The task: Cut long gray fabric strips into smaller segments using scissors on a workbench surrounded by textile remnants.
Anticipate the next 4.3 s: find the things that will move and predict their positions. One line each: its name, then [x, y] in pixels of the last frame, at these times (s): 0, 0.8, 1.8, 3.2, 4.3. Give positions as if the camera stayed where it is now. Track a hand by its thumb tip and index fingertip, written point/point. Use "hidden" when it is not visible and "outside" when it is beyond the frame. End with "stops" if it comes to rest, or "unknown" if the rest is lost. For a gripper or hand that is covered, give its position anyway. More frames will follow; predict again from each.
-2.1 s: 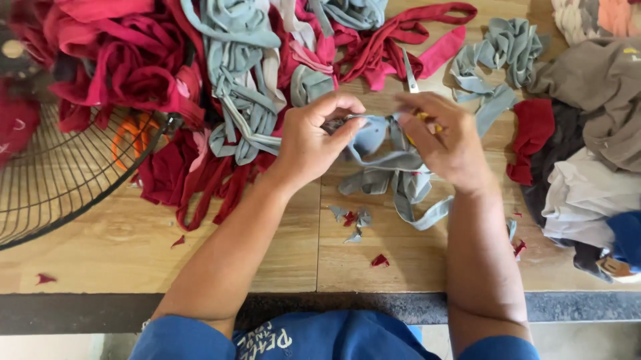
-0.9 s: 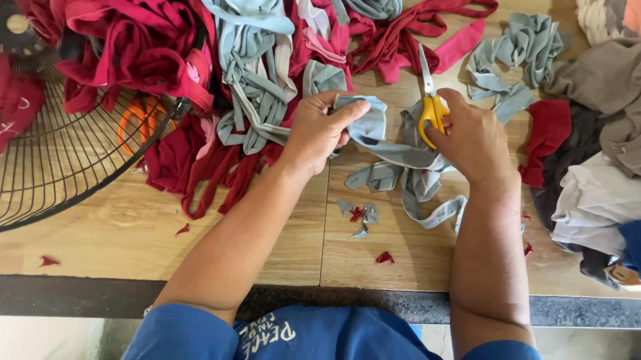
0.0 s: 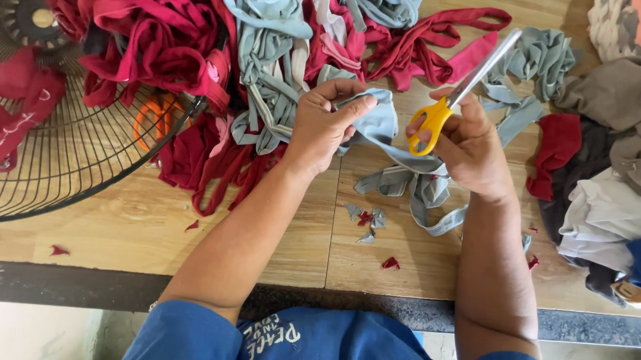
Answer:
yellow-handled scissors: [448, 105] [426, 143] [427, 145] [432, 151] [434, 151]
left hand: [372, 99]/[365, 94] [387, 110]/[383, 103] [391, 127]/[395, 117] [389, 134]/[393, 121] [382, 131]/[384, 122]
right hand: [417, 135]/[430, 92] [412, 182]/[413, 124] [421, 190]/[414, 136] [429, 193]/[417, 141] [435, 190]/[426, 144]

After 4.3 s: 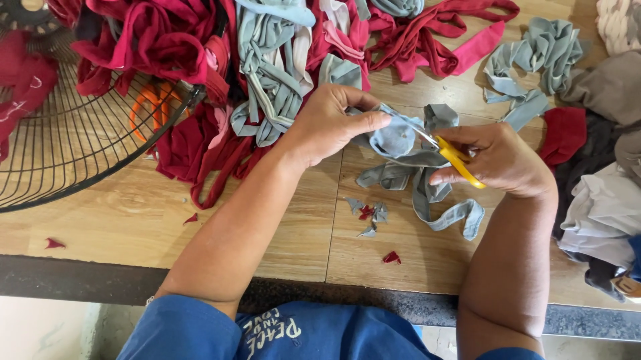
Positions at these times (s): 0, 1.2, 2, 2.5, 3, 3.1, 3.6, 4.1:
yellow-handled scissors: [439, 146] [450, 138] [437, 137] [442, 143] [435, 144] stops
long gray fabric strip: [396, 140] [410, 135] [402, 134] [398, 138] [389, 142] [388, 140] [390, 143] [388, 147]
left hand: [387, 124]/[389, 115] [394, 124]/[397, 111] [394, 113]/[399, 102] [397, 119]/[399, 114] [396, 126]/[397, 119] [396, 123]/[398, 119] [398, 126]/[397, 122] [393, 130]/[394, 123]

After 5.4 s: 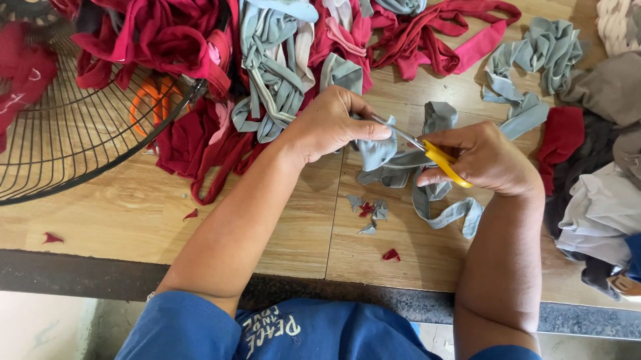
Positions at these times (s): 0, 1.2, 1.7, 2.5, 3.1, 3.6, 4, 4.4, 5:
yellow-handled scissors: [425, 147] [428, 141] [422, 142] [442, 80] stops
long gray fabric strip: [378, 150] [376, 148] [376, 150] [390, 113] [419, 116] [462, 104] [400, 118] [397, 123] [407, 116]
left hand: [386, 135]/[384, 130] [385, 133]/[385, 128] [386, 134]/[386, 131] [370, 85]/[364, 80] [347, 65]/[362, 74] [372, 107]/[383, 32] [380, 138]/[396, 49] [388, 136]/[394, 63] [398, 122]/[401, 117]
right hand: [426, 183]/[421, 139] [424, 180]/[423, 130] [420, 174]/[419, 137] [402, 104]/[429, 94] [526, 114]/[533, 73] [379, 119]/[396, 107] [407, 119]/[411, 104] [403, 128]/[412, 115] [403, 127]/[428, 86]

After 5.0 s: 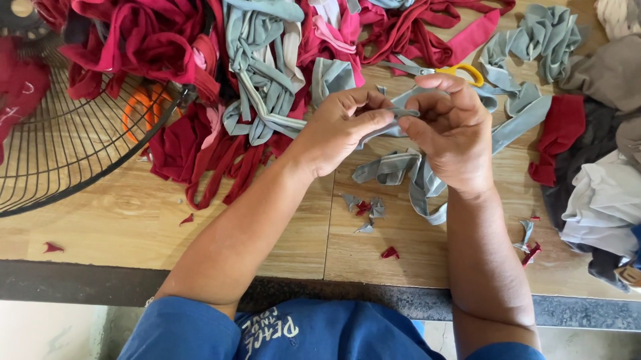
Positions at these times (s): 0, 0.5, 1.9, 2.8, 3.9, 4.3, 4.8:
long gray fabric strip: [399, 112] [400, 110] [412, 109] [415, 106] [407, 100] [390, 103] [398, 116]
gray fabric strip: [332, 80] [332, 82] [335, 108] [320, 133] [343, 152] [338, 152] [339, 158]
left hand: [392, 118]/[395, 113] [401, 121]/[401, 120] [317, 52]/[335, 47] [343, 65]/[341, 40] [380, 96]/[375, 74] [379, 101]/[375, 76] [388, 120]/[391, 88]
right hand: [398, 123]/[421, 80] [403, 116]/[422, 74] [322, 163]/[326, 125] [437, 96]/[436, 63] [385, 112]/[419, 74] [389, 102]/[391, 94] [399, 98]/[393, 101]

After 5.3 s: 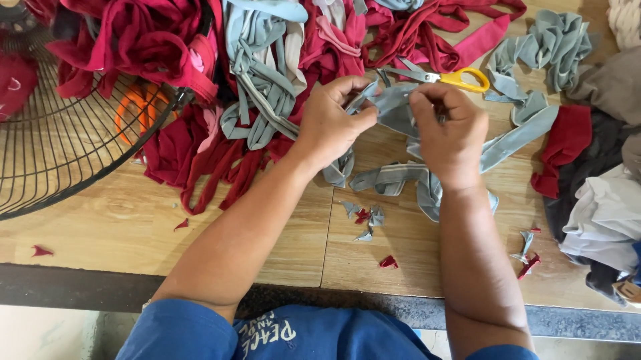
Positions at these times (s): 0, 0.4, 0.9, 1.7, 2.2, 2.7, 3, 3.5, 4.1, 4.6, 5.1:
long gray fabric strip: [398, 106] [395, 105] [389, 117] [394, 104] [392, 111] [389, 117] [393, 120] [394, 112] [400, 113] [403, 112] [402, 108]
gray fabric strip: [340, 162] [340, 162] [340, 156] [340, 157] [340, 159] [339, 157] [339, 160] [340, 176] [343, 170] [340, 161] [339, 163]
left hand: [375, 113]/[381, 90] [374, 103]/[378, 82] [373, 94]/[370, 80] [380, 94]/[381, 81] [380, 98]/[382, 79] [375, 103]/[378, 81] [380, 108]/[384, 84] [375, 94]/[380, 75] [379, 102]/[370, 56] [383, 107]/[388, 81] [384, 109]/[390, 99]
right hand: [417, 100]/[415, 99] [383, 106]/[383, 103] [405, 103]/[397, 91] [391, 105]/[393, 105] [400, 98]/[401, 102] [406, 108]/[403, 83] [396, 110]/[396, 104] [396, 104]/[392, 104] [399, 110]/[391, 108] [402, 102]/[397, 100] [388, 113]/[388, 114]

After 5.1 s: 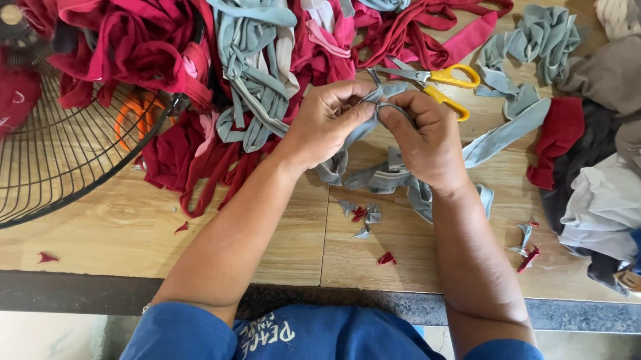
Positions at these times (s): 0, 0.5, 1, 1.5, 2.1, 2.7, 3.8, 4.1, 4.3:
long gray fabric strip: [393, 105] [390, 116] [399, 108] [393, 114] [391, 97] [390, 102] [384, 108] [396, 86] [407, 94]
gray fabric strip: [335, 162] [333, 173] [336, 165] [339, 168] [334, 159] [336, 162] [334, 144] [311, 139] [325, 149]
left hand: [377, 107]/[383, 97] [378, 124]/[396, 106] [377, 105]/[389, 97] [377, 109]/[385, 115] [373, 99]/[372, 99] [380, 104]/[384, 102] [305, 52]/[315, 62] [238, 31]/[248, 36] [303, 49]/[314, 59]
right hand: [383, 110]/[382, 112] [385, 115]/[383, 103] [401, 108]/[408, 105] [382, 122]/[387, 119] [395, 104]/[392, 109] [401, 107]/[397, 98] [403, 113]/[407, 134] [500, 75]/[497, 96] [508, 70]/[505, 102]

